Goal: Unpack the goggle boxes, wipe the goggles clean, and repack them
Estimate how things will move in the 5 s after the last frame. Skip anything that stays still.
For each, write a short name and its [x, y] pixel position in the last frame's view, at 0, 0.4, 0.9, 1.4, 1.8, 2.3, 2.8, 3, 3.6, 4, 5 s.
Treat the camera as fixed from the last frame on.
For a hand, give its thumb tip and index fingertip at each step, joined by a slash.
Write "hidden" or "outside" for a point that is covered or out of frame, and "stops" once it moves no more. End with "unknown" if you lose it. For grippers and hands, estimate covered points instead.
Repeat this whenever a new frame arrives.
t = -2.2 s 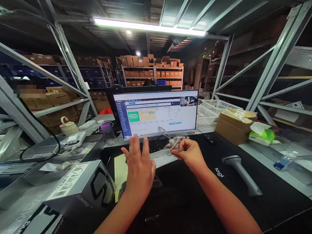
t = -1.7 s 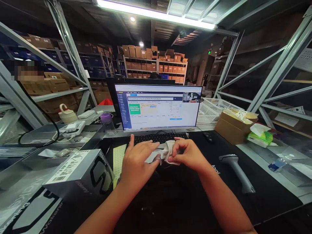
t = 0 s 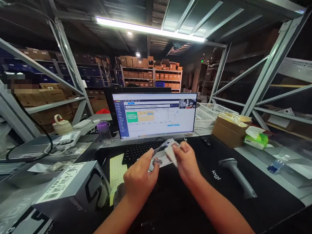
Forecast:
clear goggle lens: [161, 150] [152, 149] [166, 152] [191, 131] [190, 133] [187, 171] [197, 201] [186, 206] [174, 201] [166, 197] hidden
small cleaning cloth: [172, 153] [202, 160] stops
white translucent protective bag: hidden hidden hidden [152, 159] [161, 155] [160, 169] [158, 174] [164, 175] [151, 195] [143, 192] [180, 158]
left hand: [153, 159]/[153, 150] [146, 153]/[148, 144] [165, 156]/[162, 140] [173, 158]/[172, 158] [158, 154]/[157, 158] [157, 178]/[155, 163] [168, 195]/[172, 182] [163, 199]/[165, 187] [150, 207]/[154, 202] [149, 210]/[157, 211] [156, 179]/[152, 183]
right hand: [172, 144]/[184, 152] [195, 150]/[199, 146] [179, 151]/[177, 151] [202, 130]/[201, 135] [200, 131]/[197, 135] [206, 170]/[201, 172] [213, 217]/[208, 214] [202, 225]/[197, 223] [191, 216]/[180, 211] [174, 195]/[169, 200] [186, 165]/[184, 157]

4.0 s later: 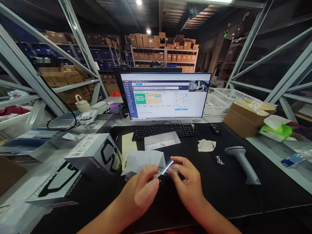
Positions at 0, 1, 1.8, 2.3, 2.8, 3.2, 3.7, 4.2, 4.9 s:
white translucent protective bag: [145, 162] [183, 140] [200, 150] [216, 184] [182, 191] [181, 179] [169, 183] [169, 166] [160, 180]
grey pouch with blue drawstring: [129, 165] [126, 164] [152, 169] [155, 167] [155, 157] [152, 155] [147, 152] [157, 156] [155, 169]
left hand: [150, 176]/[156, 178] [160, 156]/[156, 158] [154, 173]/[161, 174] [147, 180]/[154, 176] [152, 168]/[161, 155] [152, 170]/[161, 152] [152, 170]/[164, 154] [163, 182]/[176, 172] [147, 191]/[150, 186]
right hand: [173, 169]/[168, 172] [188, 147]/[187, 140] [207, 156]/[210, 150] [226, 183]/[220, 176] [186, 198]/[185, 190] [180, 182]/[178, 180] [173, 179]/[170, 172] [173, 169]/[166, 160] [165, 175]/[159, 176]

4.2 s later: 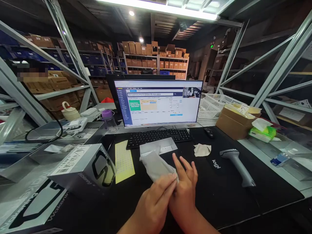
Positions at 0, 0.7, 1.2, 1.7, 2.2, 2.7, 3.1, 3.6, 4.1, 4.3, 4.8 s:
white translucent protective bag: [168, 175] [160, 191] [164, 181] [167, 182] [181, 175] [189, 183] [186, 176] hidden hidden hidden hidden
grey pouch with blue drawstring: [156, 166] [154, 180] [158, 178] [159, 175] [168, 169] [171, 174] [166, 172] [156, 164] [169, 154] [153, 185] [156, 189]
black zippered goggle case: hidden hidden [155, 191] [155, 191] [155, 191] [155, 191] [155, 191] [155, 191] [155, 191] [151, 207] [148, 199]
left hand: [163, 194]/[176, 181] [146, 206]/[150, 199] [148, 199]/[149, 203] [142, 205]/[140, 215] [164, 209]/[167, 213] [196, 218]/[200, 212] [182, 203]/[185, 200] [152, 175]/[155, 173] [154, 212]/[156, 200] [148, 211]/[154, 195] [147, 209]/[149, 194]
right hand: [172, 178]/[165, 169] [164, 185]/[158, 187] [175, 176]/[170, 173] [197, 149]/[199, 145] [207, 150]/[210, 147] [163, 169]/[167, 160] [170, 166]/[160, 165] [163, 175]/[157, 156] [167, 162]/[169, 150] [160, 192]/[157, 176] [163, 198]/[151, 180]

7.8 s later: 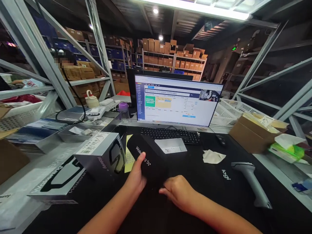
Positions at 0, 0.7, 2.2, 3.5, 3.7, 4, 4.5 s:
black zippered goggle case: [148, 161] [169, 203] [186, 182] [165, 175] [164, 176] [165, 177] [173, 178]
silver inner box tray: [171, 146] [164, 148] [167, 183] [167, 176] [167, 177] [168, 178] [201, 172]
silver goggle box sleeve: [101, 153] [101, 153] [101, 153] [98, 149] [113, 144] [139, 134] [149, 150]
left hand: [146, 153]/[150, 151] [169, 225]/[178, 181] [156, 201]/[158, 207] [104, 156]/[82, 146] [98, 150]/[75, 143] [115, 132]/[115, 135] [128, 146]/[132, 147]
right hand: [158, 189]/[168, 198] [171, 149]/[178, 161] [201, 162]/[204, 156] [177, 198]/[185, 191] [177, 196]/[184, 190] [177, 198]/[184, 194] [209, 202]/[229, 204]

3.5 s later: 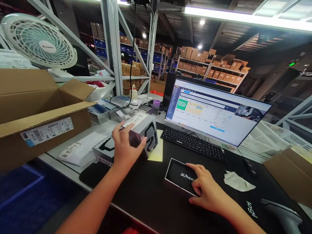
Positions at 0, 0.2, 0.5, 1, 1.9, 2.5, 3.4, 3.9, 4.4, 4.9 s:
black zippered goggle case: [184, 176] [183, 176] [184, 177] [192, 182] [208, 193] [213, 198] hidden hidden hidden hidden
silver inner box tray: [184, 179] [184, 179] [185, 180] [224, 188] [204, 193] [210, 200] hidden hidden hidden hidden
silver goggle box sleeve: [140, 131] [152, 131] [170, 130] [173, 147] [175, 155] [179, 164] [178, 171] [177, 171] [158, 152] [144, 139]
silver and red goggle box sleeve: [105, 150] [105, 150] [105, 150] [105, 150] [105, 150] [105, 150] [105, 150] [105, 150] [115, 140] [80, 156]
left hand: [144, 138]/[134, 125] [144, 132]/[132, 121] [155, 123]/[153, 125] [158, 137]/[160, 139] [167, 144]/[163, 144] [171, 152]/[167, 153] [164, 144]/[163, 146] [162, 150]/[160, 143] [118, 153]/[88, 141] [45, 161]/[42, 149]
right hand: [192, 203]/[203, 200] [192, 201]/[202, 199] [192, 203]/[201, 202] [232, 222]/outside [215, 223]/[224, 222] [246, 213]/[231, 201] [187, 204]/[188, 179] [186, 175]/[175, 168] [167, 148]/[163, 150] [149, 128]/[148, 129]

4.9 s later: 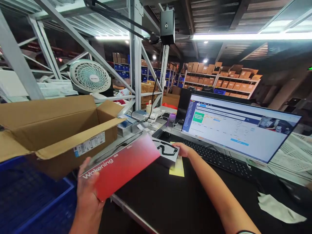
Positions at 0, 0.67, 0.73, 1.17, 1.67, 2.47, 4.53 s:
silver and red goggle box sleeve: [119, 166] [182, 182] [189, 184] [204, 197] [202, 182] [217, 192] [150, 168]
left hand: [99, 169]/[92, 159] [165, 168]/[166, 167] [172, 171]/[173, 174] [194, 169]/[199, 190] [188, 169]/[184, 176] [198, 213]/[195, 170] [152, 178]/[142, 151]
right hand: [172, 141]/[170, 141] [227, 205]/[219, 176] [235, 206]/[227, 186] [241, 194]/[229, 195] [227, 193]/[223, 192] unknown

